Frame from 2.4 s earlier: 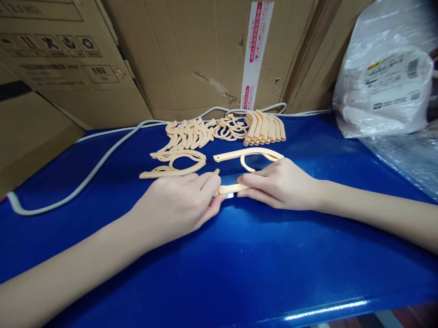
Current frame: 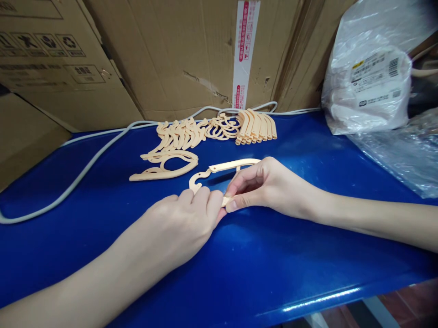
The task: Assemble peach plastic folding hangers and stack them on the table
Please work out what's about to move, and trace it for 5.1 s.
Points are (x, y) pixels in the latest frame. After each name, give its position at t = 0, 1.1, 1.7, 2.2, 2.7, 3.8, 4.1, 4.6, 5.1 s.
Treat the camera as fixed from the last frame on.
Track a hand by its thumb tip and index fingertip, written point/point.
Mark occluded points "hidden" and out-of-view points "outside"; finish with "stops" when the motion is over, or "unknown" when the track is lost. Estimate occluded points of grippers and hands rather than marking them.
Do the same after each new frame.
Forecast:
peach folding hanger body with hook: (246, 174) (244, 178) (243, 196) (241, 191) (240, 188) (240, 175) (239, 174) (240, 173) (242, 171)
curved peach hanger extension arm: (223, 202) (214, 220) (188, 182) (187, 184) (182, 177) (185, 181) (185, 174) (204, 181) (205, 184)
left hand: (222, 207)/(204, 216) (215, 215)/(201, 232) (207, 184)/(203, 180) (200, 178)/(195, 185) (202, 174)/(199, 177) (207, 177)/(201, 165) (200, 173)/(195, 164) (205, 183)/(203, 190) (203, 185)/(192, 203)
right hand: (224, 215)/(226, 204) (223, 230)/(233, 219) (220, 254)/(232, 239) (224, 243)/(222, 237) (220, 234)/(215, 216) (228, 203)/(215, 197) (227, 203)/(213, 195) (227, 202)/(223, 196) (227, 199)/(220, 192)

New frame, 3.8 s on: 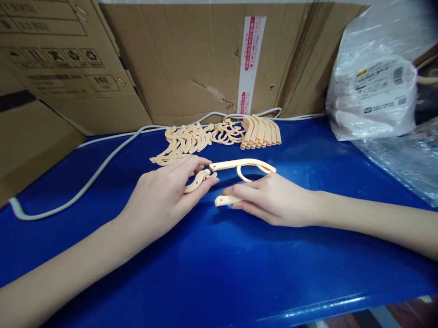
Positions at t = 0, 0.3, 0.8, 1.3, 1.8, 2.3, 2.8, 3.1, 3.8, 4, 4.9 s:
curved peach hanger extension arm: (195, 183) (195, 177) (212, 183) (214, 186) (217, 188) (210, 196) (214, 196) (216, 196) (214, 196) (212, 198) (213, 201)
left hand: (216, 180)/(210, 168) (209, 176)/(203, 167) (214, 185)/(211, 192) (212, 187)/(201, 204) (218, 191)/(211, 203) (224, 201)/(206, 206) (225, 201)/(203, 202) (216, 196)/(201, 201) (219, 195)/(204, 203) (217, 197)/(204, 205) (217, 198)/(203, 209)
right hand: (235, 205)/(221, 198) (234, 205)/(220, 197) (234, 204)/(229, 198) (234, 201)/(226, 195) (233, 197)/(228, 190) (234, 200)/(237, 195) (233, 201)/(238, 198) (232, 199)/(241, 202) (231, 199)/(241, 199) stops

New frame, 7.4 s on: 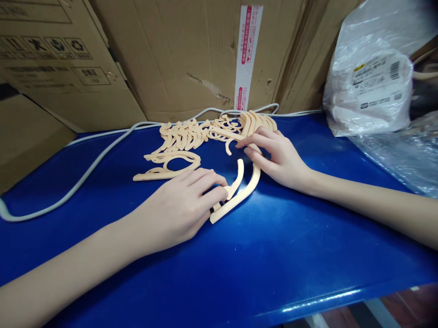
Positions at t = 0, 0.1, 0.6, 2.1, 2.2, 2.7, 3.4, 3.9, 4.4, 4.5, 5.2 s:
peach folding hanger body with hook: (242, 164) (242, 164) (233, 162) (230, 179) (230, 183) (242, 212) (241, 209) (237, 224) (215, 230) (215, 231) (216, 202)
curved peach hanger extension arm: (233, 187) (232, 187) (228, 185) (224, 190) (228, 192) hidden hidden hidden (224, 210) (223, 210) (226, 192)
curved peach hanger extension arm: (203, 173) (203, 173) (203, 173) (203, 173) (203, 173) (203, 173) (218, 186) (231, 159) (256, 156) (260, 157) (246, 167)
left hand: (206, 197)/(223, 202) (210, 199)/(222, 202) (222, 198)/(214, 196) (217, 196)/(219, 196) (220, 203)/(227, 198) (234, 240)/(240, 241) (233, 243)/(248, 236) (216, 227)/(231, 236) (227, 203)/(223, 191) (228, 216)/(226, 195) (210, 186)/(220, 192)
right hand: (249, 150)/(238, 149) (248, 150)/(238, 149) (244, 156)/(234, 155) (243, 173)/(230, 177) (242, 175)/(228, 176) (235, 190)/(209, 178) (231, 175)/(221, 163) (240, 148)/(239, 151) (245, 135)/(248, 148) (243, 138)/(246, 150) (236, 174)/(245, 180)

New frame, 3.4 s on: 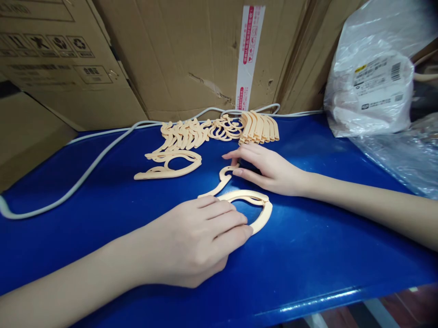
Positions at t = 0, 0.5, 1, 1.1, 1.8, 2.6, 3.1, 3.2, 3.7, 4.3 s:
peach folding hanger body with hook: (243, 208) (239, 223) (217, 229) (217, 229) (218, 201) (219, 197) (220, 189) (220, 189) (223, 190) (216, 174)
curved peach hanger extension arm: hidden hidden (225, 209) (225, 209) (228, 191) (229, 188) (227, 172) (227, 170) (230, 167) (222, 160)
curved peach hanger extension arm: (220, 185) (233, 158) (258, 155) (262, 156) (248, 166) (244, 173) (247, 163) (247, 161) (247, 156) (246, 152)
left hand: (235, 241)/(250, 235) (218, 226)/(232, 234) (229, 202)/(225, 190) (230, 215)/(228, 194) (212, 185)/(222, 191) (201, 183)/(219, 194) (212, 184)/(215, 181) (211, 184)/(213, 180) (231, 215)/(229, 203) (218, 184)/(211, 190)
right hand: (233, 174)/(223, 163) (242, 147)/(241, 150) (247, 135)/(250, 147) (245, 137)/(248, 150) (239, 173)/(246, 179) (234, 183)/(241, 184) (237, 172)/(239, 174) (238, 169)/(238, 172) (242, 164)/(232, 163) (246, 157)/(239, 163)

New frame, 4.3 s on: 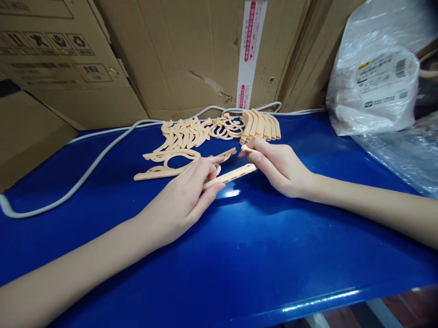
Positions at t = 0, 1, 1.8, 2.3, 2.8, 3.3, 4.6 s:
peach folding hanger body with hook: (219, 172) (219, 175) (224, 177) (227, 178) (228, 180) (227, 181) (236, 192)
curved peach hanger extension arm: (224, 158) (223, 162) (228, 166) (230, 167) (231, 169) (231, 169) (240, 166)
curved peach hanger extension arm: (249, 149) (259, 170) (262, 176) (272, 181) (271, 182) (271, 184) (265, 190)
left hand: (221, 182)/(214, 189) (224, 189)/(226, 182) (227, 192)/(229, 184) (228, 192)/(232, 185) (229, 194)/(230, 188) (229, 196)/(230, 188) (222, 190)/(226, 187)
right hand: (249, 155)/(242, 162) (248, 176)/(262, 191) (256, 181)/(259, 190) (258, 183)/(253, 183) (258, 185)/(256, 183) (257, 188)/(255, 188) (260, 229)/(266, 219)

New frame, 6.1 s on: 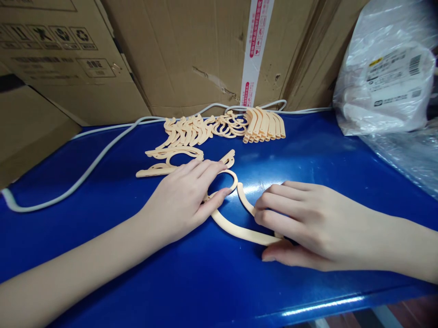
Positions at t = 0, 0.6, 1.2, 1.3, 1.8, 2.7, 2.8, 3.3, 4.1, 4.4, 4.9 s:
peach folding hanger body with hook: (231, 200) (238, 190) (239, 193) (238, 195) (243, 202) (242, 184) (244, 185) (242, 188) (180, 137) (165, 149) (170, 153)
curved peach hanger extension arm: (228, 163) (230, 168) (228, 176) (228, 178) (226, 191) (223, 195) (225, 198) (222, 200) (155, 145) (146, 156) (153, 158)
curved peach hanger extension arm: (252, 210) (256, 190) (254, 181) (252, 182) (246, 184) (223, 174) (223, 175) (224, 178) (155, 128) (147, 143) (154, 148)
left hand: (230, 190)/(228, 171) (229, 190)/(231, 174) (211, 185)/(232, 177) (213, 184)/(232, 178) (216, 191)/(230, 181) (234, 206)/(236, 157) (238, 213)/(237, 156) (241, 222)/(236, 156) (184, 160)/(179, 113) (165, 163)/(164, 132) (171, 167)/(171, 138)
right hand: (261, 250)/(260, 229) (272, 198)/(261, 202) (268, 183)/(254, 181) (267, 185)/(252, 182) (261, 193)/(242, 176) (262, 181)/(267, 195) (263, 180)/(265, 194) (261, 184)/(266, 198) (265, 188)/(250, 175) (257, 204)/(242, 180) (259, 205)/(243, 181)

